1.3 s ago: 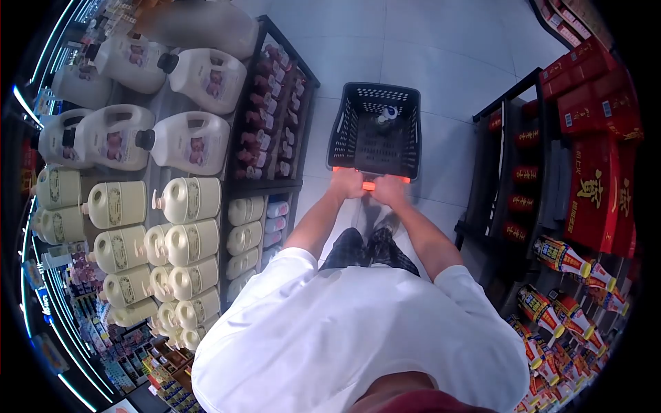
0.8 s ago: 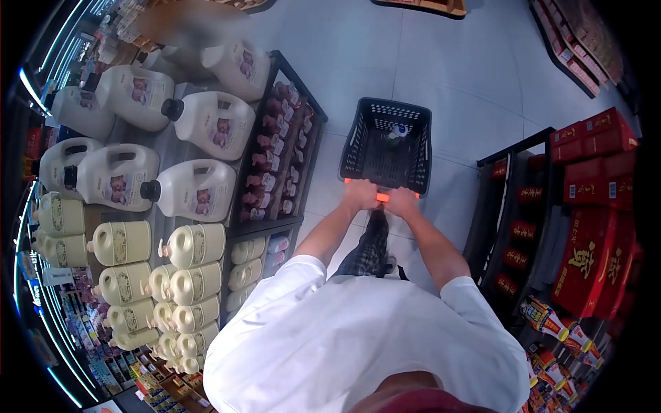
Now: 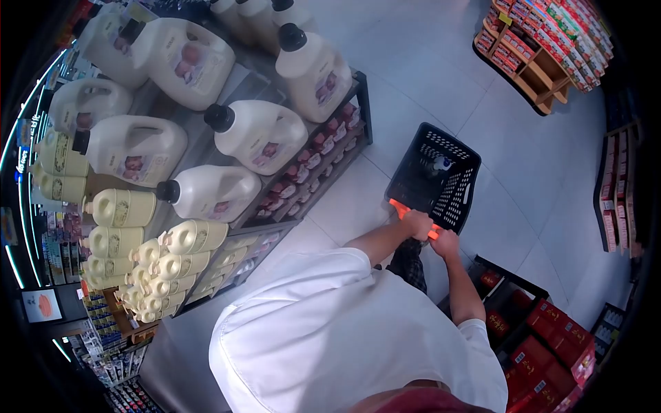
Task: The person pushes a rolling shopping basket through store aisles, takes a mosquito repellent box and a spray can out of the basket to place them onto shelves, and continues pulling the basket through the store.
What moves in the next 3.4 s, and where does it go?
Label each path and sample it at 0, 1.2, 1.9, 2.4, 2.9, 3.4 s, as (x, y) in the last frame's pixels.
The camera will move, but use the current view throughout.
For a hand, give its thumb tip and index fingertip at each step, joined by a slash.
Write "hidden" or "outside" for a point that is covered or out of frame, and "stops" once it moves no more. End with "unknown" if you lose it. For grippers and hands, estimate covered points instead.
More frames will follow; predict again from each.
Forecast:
black rolling shopping basket with orange handle: (434, 180) (458, 112) (440, 75) (428, 57) (416, 34) (404, 26)
left hand: (423, 236)/(422, 231) (465, 156)/(459, 155) (462, 113)/(455, 113) (452, 89)/(447, 89) (437, 61)/(432, 63) (428, 48)/(423, 51)
right hand: (430, 237)/(436, 236) (469, 159)/(472, 156) (467, 115)/(468, 112) (457, 88)/(459, 86) (444, 60)/(444, 60) (434, 46)/(433, 47)

